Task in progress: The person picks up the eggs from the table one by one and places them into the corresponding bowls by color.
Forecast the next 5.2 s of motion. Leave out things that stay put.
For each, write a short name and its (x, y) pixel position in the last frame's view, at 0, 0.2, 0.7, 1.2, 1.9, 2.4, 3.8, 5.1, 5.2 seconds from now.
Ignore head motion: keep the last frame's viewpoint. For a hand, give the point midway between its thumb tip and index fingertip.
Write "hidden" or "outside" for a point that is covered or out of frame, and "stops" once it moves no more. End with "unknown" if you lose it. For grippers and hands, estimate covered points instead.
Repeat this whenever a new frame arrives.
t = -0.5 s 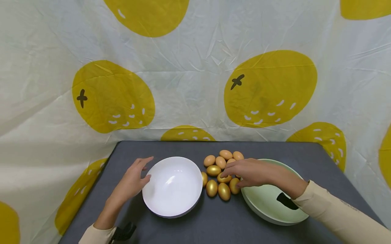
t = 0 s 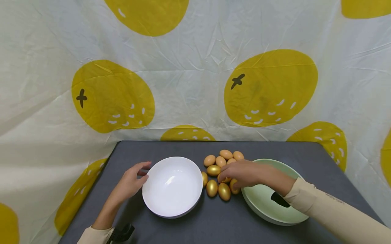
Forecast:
golden egg: (224, 192) (224, 192) (224, 192) (226, 197) (227, 202) (225, 199) (220, 184) (201, 180) (199, 180)
right hand: (233, 188) (232, 188) (232, 189) (231, 195) (233, 205) (230, 203) (223, 186) (203, 184) (201, 184)

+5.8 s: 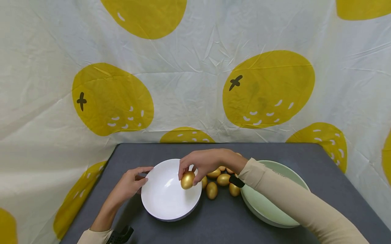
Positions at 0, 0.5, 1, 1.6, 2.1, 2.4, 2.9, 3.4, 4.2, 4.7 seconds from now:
golden egg: (188, 180) (183, 185) (182, 188) (183, 196) stops
right hand: (191, 184) (187, 189) (184, 192) (186, 199) (187, 185) (193, 178) (203, 172) (208, 171) (213, 173) (217, 174)

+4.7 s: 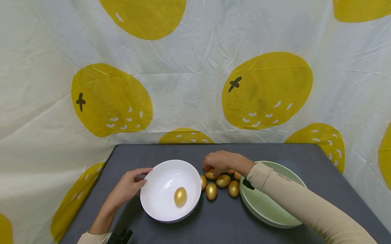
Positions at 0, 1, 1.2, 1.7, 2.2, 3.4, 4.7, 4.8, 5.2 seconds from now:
golden egg: (212, 174) (210, 173) (210, 172) (211, 170) (211, 168) (208, 166) (197, 173) (195, 173) (192, 177)
right hand: (216, 175) (215, 176) (213, 174) (213, 173) (213, 172) (210, 170) (199, 176) (198, 177) (194, 181)

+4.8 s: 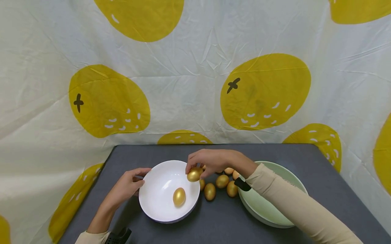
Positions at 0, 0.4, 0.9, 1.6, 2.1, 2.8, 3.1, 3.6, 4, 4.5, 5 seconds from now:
golden egg: (194, 175) (191, 178) (188, 182) (187, 186) (186, 190) (186, 192) (186, 193) (187, 193) (177, 199) stops
right hand: (197, 179) (193, 182) (191, 186) (190, 191) (189, 194) (188, 196) (190, 197) (190, 196) (192, 186) (198, 180) (207, 179)

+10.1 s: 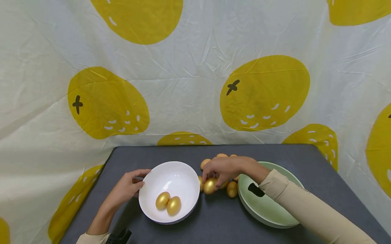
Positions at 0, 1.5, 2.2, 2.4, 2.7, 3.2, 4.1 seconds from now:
golden egg: (210, 186) (200, 178) (194, 184) (191, 186) (188, 190) (186, 195) (184, 202)
right hand: (213, 188) (203, 181) (197, 187) (195, 189) (192, 193) (190, 199) (188, 204)

